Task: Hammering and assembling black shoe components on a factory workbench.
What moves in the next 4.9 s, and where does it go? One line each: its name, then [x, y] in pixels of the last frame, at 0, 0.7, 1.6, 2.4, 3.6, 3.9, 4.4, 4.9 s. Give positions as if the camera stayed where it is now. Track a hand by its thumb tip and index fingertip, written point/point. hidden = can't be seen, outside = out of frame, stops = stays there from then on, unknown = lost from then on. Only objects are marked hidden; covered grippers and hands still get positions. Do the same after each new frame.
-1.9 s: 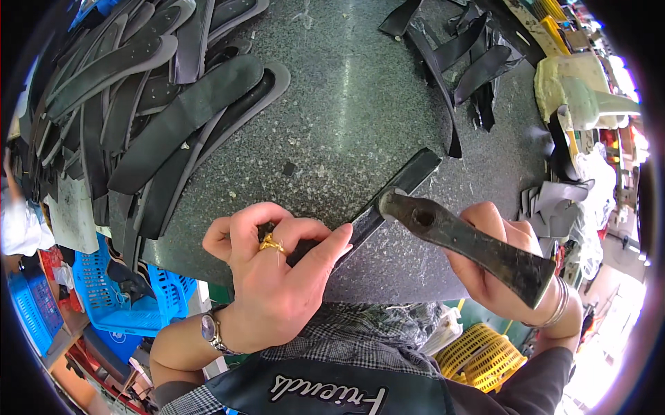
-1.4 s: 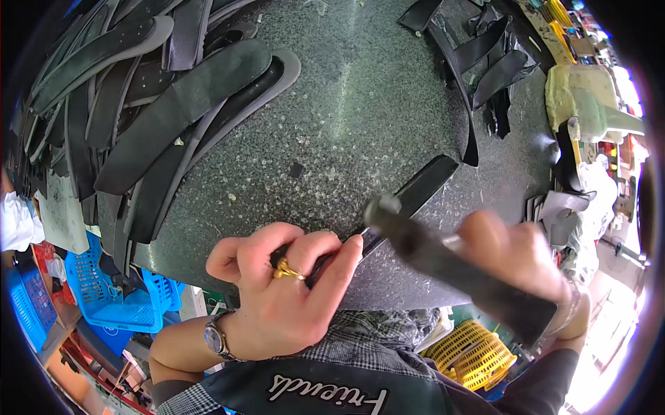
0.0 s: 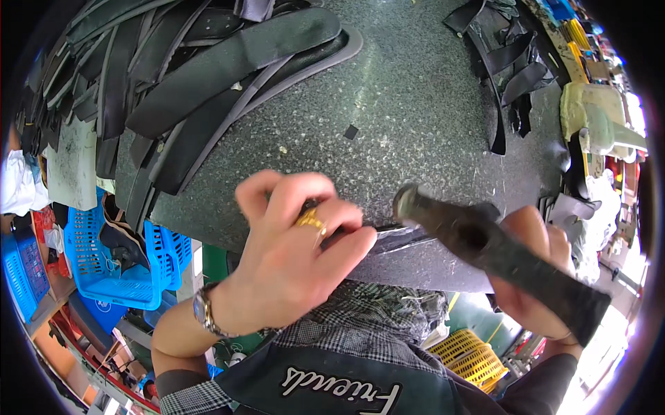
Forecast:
metal cobbler's hammer: [494, 249] [448, 272] [439, 273] [435, 275] [469, 281] [456, 297] [465, 280] [454, 277]
black folded leather strip: [395, 238] [417, 233] [412, 232] [408, 232] [388, 266] [398, 274] stops
left hand: [340, 251]/[361, 233] [339, 255]/[354, 243] [329, 256]/[348, 243] [339, 262]/[347, 251] [365, 242]/[370, 218] [373, 235]/[379, 214] [357, 237]/[373, 231] [349, 237]/[369, 231]
right hand: [467, 268]/[476, 248] [453, 258]/[460, 247] [448, 259]/[456, 252] [443, 256]/[457, 251] [465, 284]/[474, 275] [453, 286]/[467, 278] [463, 266]/[475, 255] [471, 257]/[477, 250]

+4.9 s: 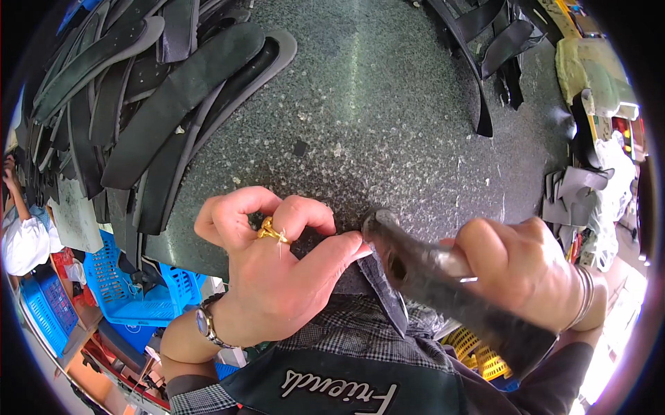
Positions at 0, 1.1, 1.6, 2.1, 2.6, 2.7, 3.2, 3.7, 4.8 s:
metal cobbler's hammer: [447, 282] [452, 277] [456, 263] [451, 277] [458, 264] [448, 278] [434, 288] [489, 61] [502, 80]
black folded leather strip: [381, 282] [385, 284] [385, 284] [385, 283] [383, 283] [387, 290] [393, 301] [289, 245] hidden
left hand: [331, 248]/[346, 244] [342, 262]/[344, 246] [329, 258]/[344, 246] [335, 260]/[345, 246] [341, 258]/[352, 248] [344, 267]/[350, 254] [350, 301]/[364, 291] [320, 265]/[303, 235] [574, 173]/[573, 171]
right hand: [466, 257]/[470, 251] [458, 261]/[471, 258] [453, 266]/[474, 250] [468, 258]/[472, 251] [472, 253]/[473, 244] [469, 255]/[471, 249] [458, 258]/[466, 250] [495, 92]/[502, 66] [555, 208]/[561, 193]

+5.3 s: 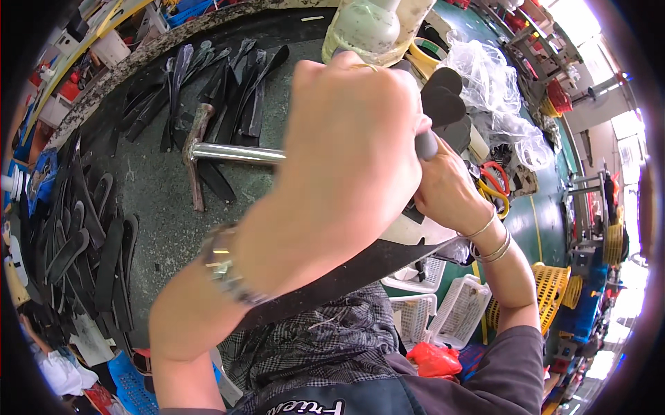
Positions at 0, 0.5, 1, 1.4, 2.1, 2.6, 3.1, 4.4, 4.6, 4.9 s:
black folded leather strip: hidden [415, 181] [267, 287] [271, 287] [275, 287] [278, 269] [276, 272] [245, 284] [243, 287] [239, 291]
grey rounded backing strip: [426, 143] [259, 268] [234, 293] [234, 293] [240, 291] [254, 267] [255, 265] [222, 282] [225, 296] [221, 298]
left hand: [402, 124]/[393, 124] [213, 301]/[204, 301] [210, 328]/[206, 316] [231, 343]/[235, 321] [235, 339]/[231, 323] [260, 333]/[240, 303] [268, 316]/[246, 323] [225, 297]/[220, 281] [204, 287]/[201, 274] [188, 282]/[189, 267]
right hand: [408, 178]/[406, 165] [393, 183]/[391, 180] [228, 293]/[250, 295] [229, 291]/[248, 296] [229, 295]/[259, 289] [280, 246]/[297, 234] [315, 241]/[295, 220] [206, 254]/[205, 245] [206, 269]/[202, 255] [209, 273]/[202, 259]

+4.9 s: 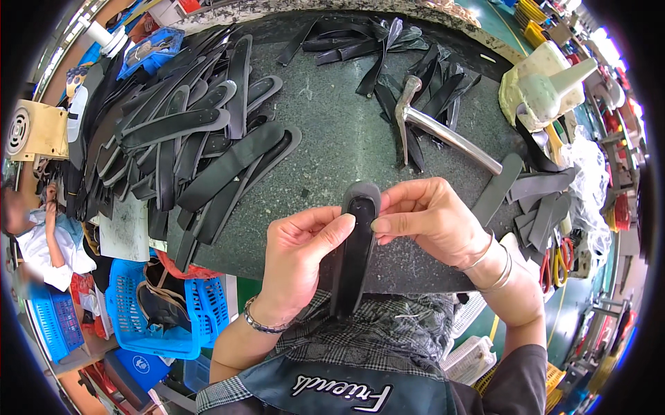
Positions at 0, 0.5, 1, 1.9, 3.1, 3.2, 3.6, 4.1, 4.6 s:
metal cobbler's hammer: [436, 129] [436, 129] [423, 126] [445, 57] [440, 230] [427, 238] [423, 240] [406, 254] [382, 266]
black folded leather strip: [354, 255] [311, 193] [289, 178] [248, 149] stops
grey rounded backing strip: [342, 254] [318, 192] [289, 176] [237, 148] stops
black folded leather strip: [380, 59] [380, 59] [380, 59] [377, 95] [351, 242] [349, 245] [359, 249] [352, 254] [342, 261]
black glue-coated leather strip: hidden hidden hidden [390, 136] [378, 130] stops
left hand: [343, 223]/[347, 209] [302, 199]/[289, 160] [349, 50]/[342, 37] [398, 47]/[384, 37] [325, 261]/[323, 241] [327, 261]/[327, 236] [331, 272]/[341, 253] [323, 274]/[330, 253] [317, 281]/[325, 262]
right hand: [382, 223]/[368, 207] [399, 187]/[388, 171] [436, 143]/[431, 119] [425, 51]/[432, 63] [430, 256]/[423, 228] [416, 260]/[405, 232] [421, 255]/[408, 239] [409, 265]/[394, 245] [374, 273]/[378, 247]

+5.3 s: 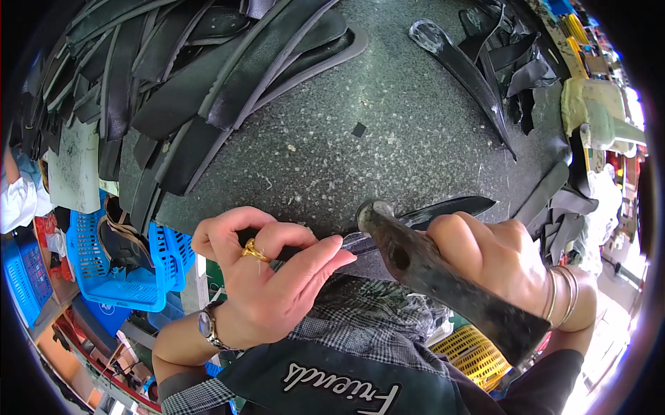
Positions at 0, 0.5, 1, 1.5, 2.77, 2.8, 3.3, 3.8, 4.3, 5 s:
metal cobbler's hammer: [442, 275] [453, 281] [432, 278] [432, 276] [457, 277] [459, 276] [461, 261] [461, 255] [463, 273] [462, 269]
black folded leather strip: [359, 241] [354, 241] [354, 240] [395, 228] [370, 226] [372, 226] [377, 233] [380, 234] [373, 232] [370, 232]
left hand: [331, 259]/[334, 239] [332, 260]/[332, 241] [324, 255]/[333, 246] [322, 257]/[332, 243] [347, 232]/[351, 210] [347, 233]/[352, 212] [343, 236]/[355, 223] [338, 238]/[345, 220] [344, 232]/[347, 221] [349, 243]/[346, 223]
right hand: [417, 268]/[432, 249] [418, 269]/[432, 245] [416, 268]/[426, 250] [414, 275]/[420, 244] [435, 264]/[457, 251] [435, 265]/[457, 250] [433, 257]/[452, 238] [434, 252]/[451, 232] [439, 265]/[460, 252] [432, 263]/[454, 249]

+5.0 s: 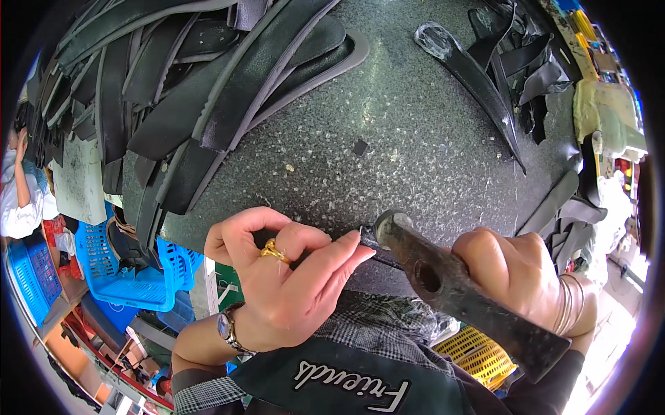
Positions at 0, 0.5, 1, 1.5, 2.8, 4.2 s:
metal cobbler's hammer: [465, 290] [464, 295] [459, 283] [458, 275] [467, 291] [436, 303]
black folded leather strip: [376, 247] [383, 251] [379, 253] [380, 250] [399, 283] [363, 260]
left hand: [355, 256]/[352, 238] [352, 253]/[363, 238] [340, 258]/[359, 242] [345, 259]/[351, 240] [362, 256]/[366, 232] [342, 285]/[356, 277]
right hand: [436, 282]/[459, 270] [436, 285]/[460, 268] [437, 276]/[454, 256] [431, 274]/[452, 250] [437, 288]/[465, 273] [423, 282]/[447, 259]

